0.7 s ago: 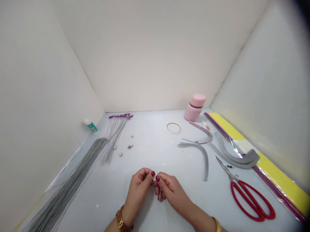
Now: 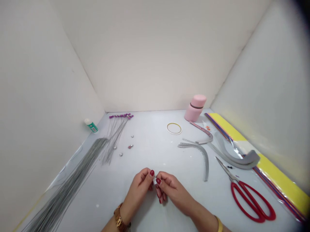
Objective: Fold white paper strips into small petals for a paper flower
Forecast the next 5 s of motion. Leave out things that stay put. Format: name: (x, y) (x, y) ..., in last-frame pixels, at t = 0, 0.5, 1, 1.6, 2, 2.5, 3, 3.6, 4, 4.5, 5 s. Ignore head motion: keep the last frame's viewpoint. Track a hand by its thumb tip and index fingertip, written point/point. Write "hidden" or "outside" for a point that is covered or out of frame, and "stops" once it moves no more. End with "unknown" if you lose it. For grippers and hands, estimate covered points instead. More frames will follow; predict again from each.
left hand: (154, 170)/(154, 183) (155, 171)/(155, 187) (156, 175)/(155, 188) (154, 174)/(153, 187) (154, 170)/(158, 180) (158, 174)/(159, 179) (159, 176)/(158, 180) (159, 176)/(159, 180) (156, 175)/(156, 176) (156, 175)/(157, 178) (158, 183)/(162, 176)
right hand: (157, 177)/(157, 187) (159, 174)/(156, 187) (158, 176)/(158, 186) (157, 177)/(158, 187) (160, 171)/(159, 181) (160, 172)/(159, 182) (159, 174)/(159, 183) (160, 172)/(160, 182) (158, 174)/(158, 184) stops

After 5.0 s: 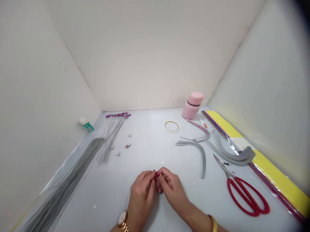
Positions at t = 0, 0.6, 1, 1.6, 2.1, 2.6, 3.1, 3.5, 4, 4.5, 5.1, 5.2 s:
left hand: (155, 182)/(160, 175) (154, 174)/(155, 175) (154, 177)/(154, 180) (156, 177)/(153, 179) (156, 175)/(157, 178) (158, 176)/(162, 178) (158, 172)/(163, 174) (157, 174)/(160, 178) (154, 174)/(156, 175) (153, 178)/(157, 177) stops
right hand: (157, 173)/(157, 182) (157, 172)/(157, 181) (156, 175)/(156, 183) (156, 174)/(159, 184) (156, 174)/(157, 183) (159, 170)/(158, 180) (159, 167)/(159, 177) (156, 170)/(158, 180) (158, 173)/(158, 184) (160, 180)/(156, 184) stops

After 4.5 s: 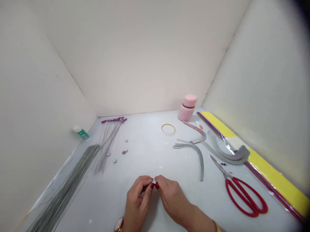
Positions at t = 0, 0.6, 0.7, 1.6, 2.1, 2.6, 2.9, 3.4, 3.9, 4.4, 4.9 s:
right hand: (158, 186)/(155, 191) (158, 187)/(155, 192) (158, 187)/(156, 192) (159, 187)/(157, 191) (158, 186)/(155, 191) (155, 184)/(151, 186) (156, 186)/(153, 190) (156, 186)/(153, 191) (155, 176)/(156, 189) (156, 182)/(157, 195) (157, 183)/(152, 185)

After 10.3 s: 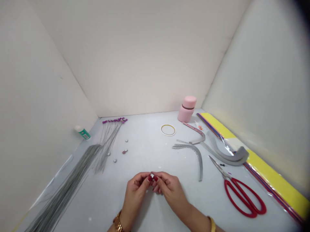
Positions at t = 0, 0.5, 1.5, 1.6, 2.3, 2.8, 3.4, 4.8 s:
left hand: (151, 176)/(155, 176) (152, 180)/(154, 178) (151, 178)/(154, 176) (151, 177)/(153, 177) (152, 183)/(154, 188) (151, 183)/(152, 185) (150, 183)/(151, 188) (149, 181)/(154, 179)
right hand: (156, 177)/(150, 176) (156, 178)/(151, 177) (156, 176)/(151, 176) (156, 175)/(152, 175) (157, 181)/(152, 182) (157, 181)/(152, 178) (157, 184)/(151, 185) (159, 181)/(151, 177)

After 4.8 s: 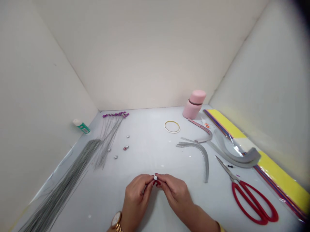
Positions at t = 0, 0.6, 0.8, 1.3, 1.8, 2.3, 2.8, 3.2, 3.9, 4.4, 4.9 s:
left hand: (152, 182)/(156, 180) (152, 180)/(157, 180) (153, 181)/(157, 184) (152, 180)/(157, 180) (153, 181)/(157, 179) (154, 182)/(158, 182) (151, 178)/(157, 177) (153, 180)/(157, 175) (153, 183)/(156, 188) (153, 182)/(156, 184) (152, 181)/(157, 178)
right hand: (162, 182)/(154, 178) (161, 179)/(155, 174) (159, 177)/(156, 182) (158, 176)/(156, 182) (159, 181)/(152, 178) (159, 181)/(153, 178) (160, 180)/(153, 174) (160, 180)/(155, 178) (159, 182)/(154, 184) (159, 179)/(153, 178) (160, 179)/(153, 176)

